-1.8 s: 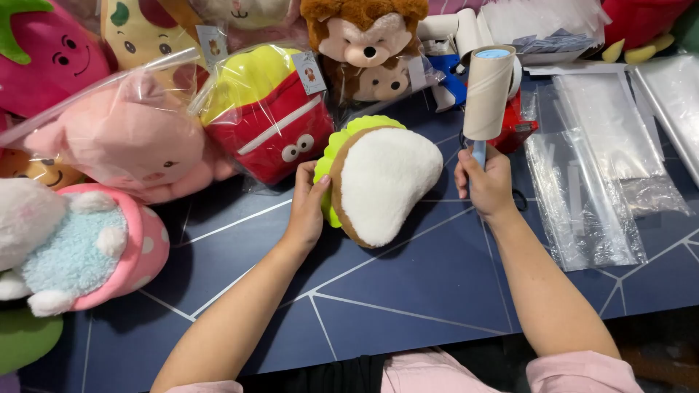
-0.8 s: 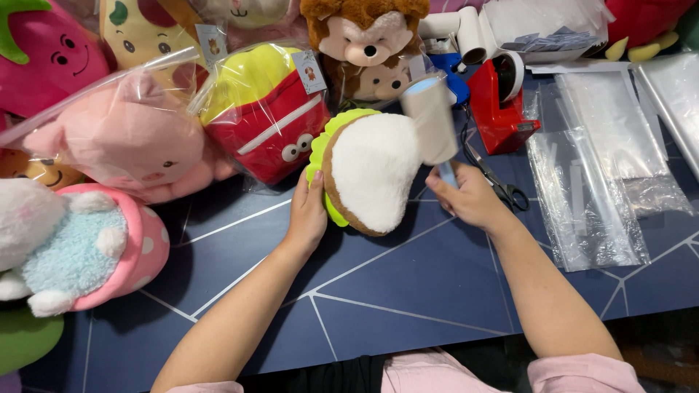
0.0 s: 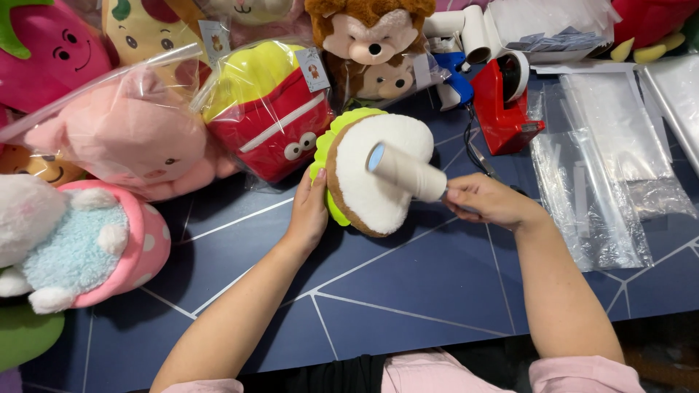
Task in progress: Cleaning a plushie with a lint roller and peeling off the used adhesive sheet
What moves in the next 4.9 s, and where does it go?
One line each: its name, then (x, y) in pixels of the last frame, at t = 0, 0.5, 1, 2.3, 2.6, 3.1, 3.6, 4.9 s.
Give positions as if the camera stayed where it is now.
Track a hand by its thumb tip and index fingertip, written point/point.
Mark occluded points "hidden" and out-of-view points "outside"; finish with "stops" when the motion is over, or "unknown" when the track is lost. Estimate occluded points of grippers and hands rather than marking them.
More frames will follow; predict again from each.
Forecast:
white taco plushie with green frill: (369, 171) (374, 172) (377, 170) (382, 177) (380, 177) (382, 180) (365, 160) (371, 170)
lint roller with blue handle: (413, 176) (442, 123) (404, 187) (441, 127) (433, 131) (438, 128) (385, 230) (427, 132)
left hand: (317, 170)/(329, 158) (326, 170)/(337, 166) (330, 171)/(339, 171) (335, 173)/(341, 175) (333, 172)/(341, 174) (327, 176)/(339, 172) (293, 168)/(311, 159) (332, 175)/(339, 181)
right hand: (444, 192)/(452, 211) (459, 153)/(464, 178) (434, 206)/(429, 208) (460, 147)/(467, 169) (456, 158)/(464, 167) (459, 147)/(472, 169) (409, 223)/(435, 220) (450, 155)/(457, 175)

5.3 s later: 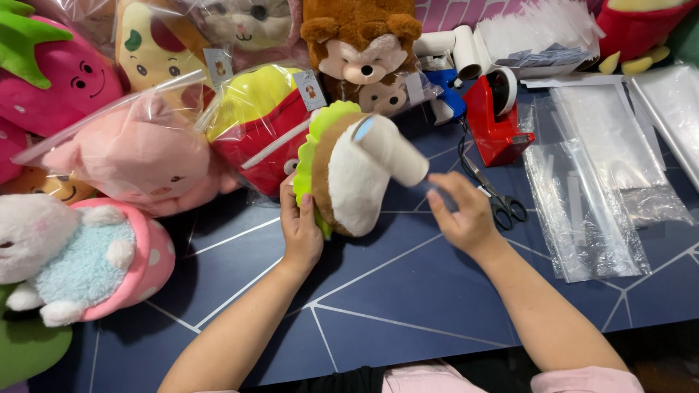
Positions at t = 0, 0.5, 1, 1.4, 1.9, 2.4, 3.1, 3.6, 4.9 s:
white taco plushie with green frill: (343, 171) (347, 166) (346, 171) (361, 177) (356, 178) (359, 175) (357, 176) (358, 177) (368, 172)
lint roller with blue handle: (398, 156) (380, 165) (403, 152) (410, 141) (396, 170) (407, 144) (408, 154) (424, 144) (388, 200)
left hand: (302, 190)/(314, 196) (305, 192)/(314, 198) (330, 198)/(314, 190) (351, 214)/(335, 214) (350, 217)/(331, 209) (353, 216)/(333, 206) (350, 215)/(331, 210) (339, 209)/(328, 213) (329, 195)/(328, 196)
right hand: (430, 194)/(429, 181) (417, 195)/(408, 184) (436, 187)/(433, 177) (441, 176)/(437, 167) (426, 193)/(425, 183) (432, 175)/(432, 168) (433, 182)/(434, 185) (444, 169)/(447, 174) (413, 211)/(424, 213)

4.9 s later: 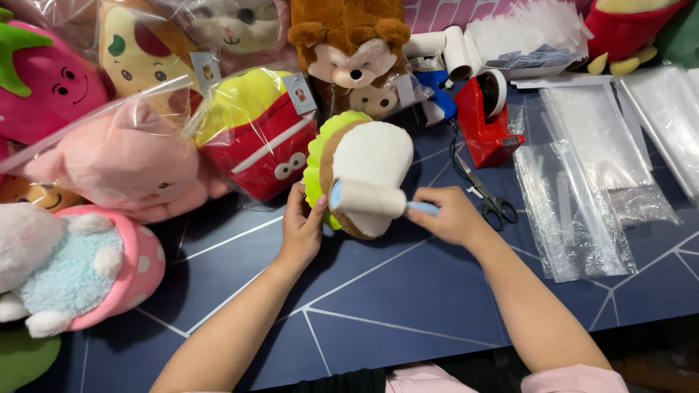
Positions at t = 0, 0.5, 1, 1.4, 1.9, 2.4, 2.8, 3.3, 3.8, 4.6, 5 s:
white taco plushie with green frill: (359, 174) (356, 174) (352, 172) (354, 172) (351, 177) (353, 174) (348, 178) (346, 179) (348, 177) (345, 174) (348, 181)
lint roller with blue handle: (379, 201) (418, 135) (370, 190) (383, 184) (412, 144) (354, 231) (395, 157) (403, 150) (370, 196) (342, 238) (404, 146)
left hand: (320, 197)/(320, 198) (316, 192)/(317, 196) (300, 184)/(307, 186) (297, 181)/(304, 185) (306, 179)/(314, 177) (302, 178)/(311, 171) (303, 180)/(311, 170) (300, 180)/(308, 171) (289, 177)/(302, 173) (284, 177)/(299, 177) (291, 181)/(304, 188)
right hand: (404, 212)/(415, 213) (430, 170)/(436, 181) (396, 210)/(410, 219) (407, 198)/(418, 204) (431, 170)/(439, 190) (383, 235)/(395, 234) (418, 185)/(423, 190) (421, 182)/(424, 180) (398, 213)/(401, 215) (375, 244)/(382, 241) (424, 178)/(431, 187)

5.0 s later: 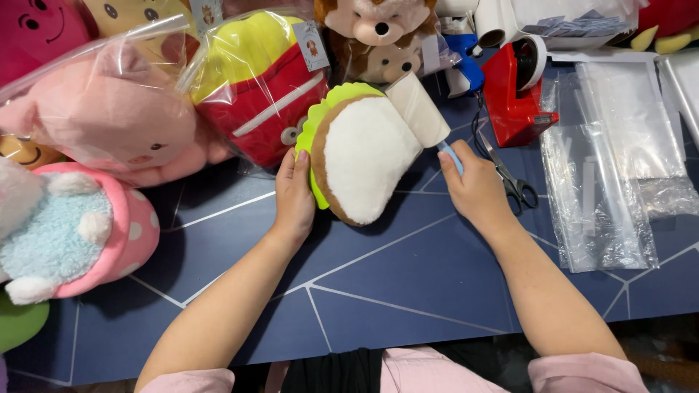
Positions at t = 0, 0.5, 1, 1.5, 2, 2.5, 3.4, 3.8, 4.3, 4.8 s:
lint roller with blue handle: (424, 119) (368, 189) (379, 187) (417, 127) (416, 125) (361, 207) (352, 217) (428, 118) (375, 183) (434, 108)
left hand: (298, 150)/(312, 159) (307, 158)/(317, 142) (310, 187)/(324, 187) (316, 177)/(326, 172) (302, 161)/(318, 142) (286, 153)/(304, 138) (277, 149)/(292, 137) (282, 155)/(300, 150) (292, 159)/(310, 170) (317, 167)/(319, 155)
right hand: (443, 156)/(448, 166) (402, 206)/(413, 212) (412, 206)/(421, 210) (437, 162)/(440, 176) (437, 160)/(441, 171) (394, 212)/(402, 216) (387, 220)/(393, 219) (448, 152)/(450, 166) (405, 196)/(414, 194) (453, 151)/(455, 142)

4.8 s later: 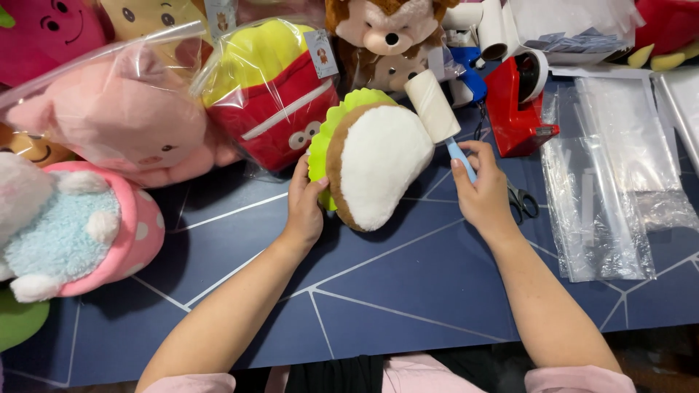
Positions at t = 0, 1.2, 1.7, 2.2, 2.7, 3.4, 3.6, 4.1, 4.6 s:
white taco plushie with green frill: (370, 160) (382, 151) (386, 166) (387, 165) (386, 166) (387, 152) stops
lint roller with blue handle: (439, 118) (444, 118) (453, 126) (463, 126) (458, 123) (450, 121) (450, 121) (453, 114) (428, 141)
left hand: (324, 172)/(326, 161) (341, 145)/(338, 138) (339, 146)/(352, 135) (335, 144)/(350, 134) (335, 145)/(349, 135) (347, 162)/(344, 125) (359, 169)/(346, 121) (350, 155)/(335, 115) (347, 154)/(337, 114)
right hand: (457, 160)/(459, 151) (456, 158)/(459, 153) (454, 157)/(456, 167) (455, 156)/(457, 157) (452, 156)/(455, 162) (451, 158)/(460, 177) (452, 159)/(462, 177) (473, 149)/(462, 175) (460, 162)/(455, 180)

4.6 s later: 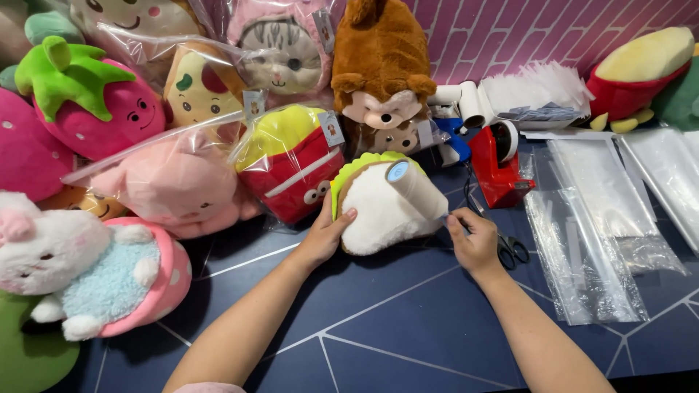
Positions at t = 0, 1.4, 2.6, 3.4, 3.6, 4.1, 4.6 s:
lint roller with blue handle: (422, 195) (408, 205) (412, 208) (400, 233) (418, 201) (415, 223) (454, 171)
left hand: (352, 208)/(343, 175) (338, 200)/(342, 179) (343, 203)/(344, 178) (341, 201)/(342, 178) (339, 202)/(342, 181) (324, 204)/(334, 183) (336, 215)/(345, 195)
right hand: (451, 213)/(448, 229) (432, 223)/(438, 227) (451, 210)/(461, 239) (442, 219)/(459, 246) (462, 204)/(475, 236) (457, 213)/(467, 241) (492, 192)/(484, 222)

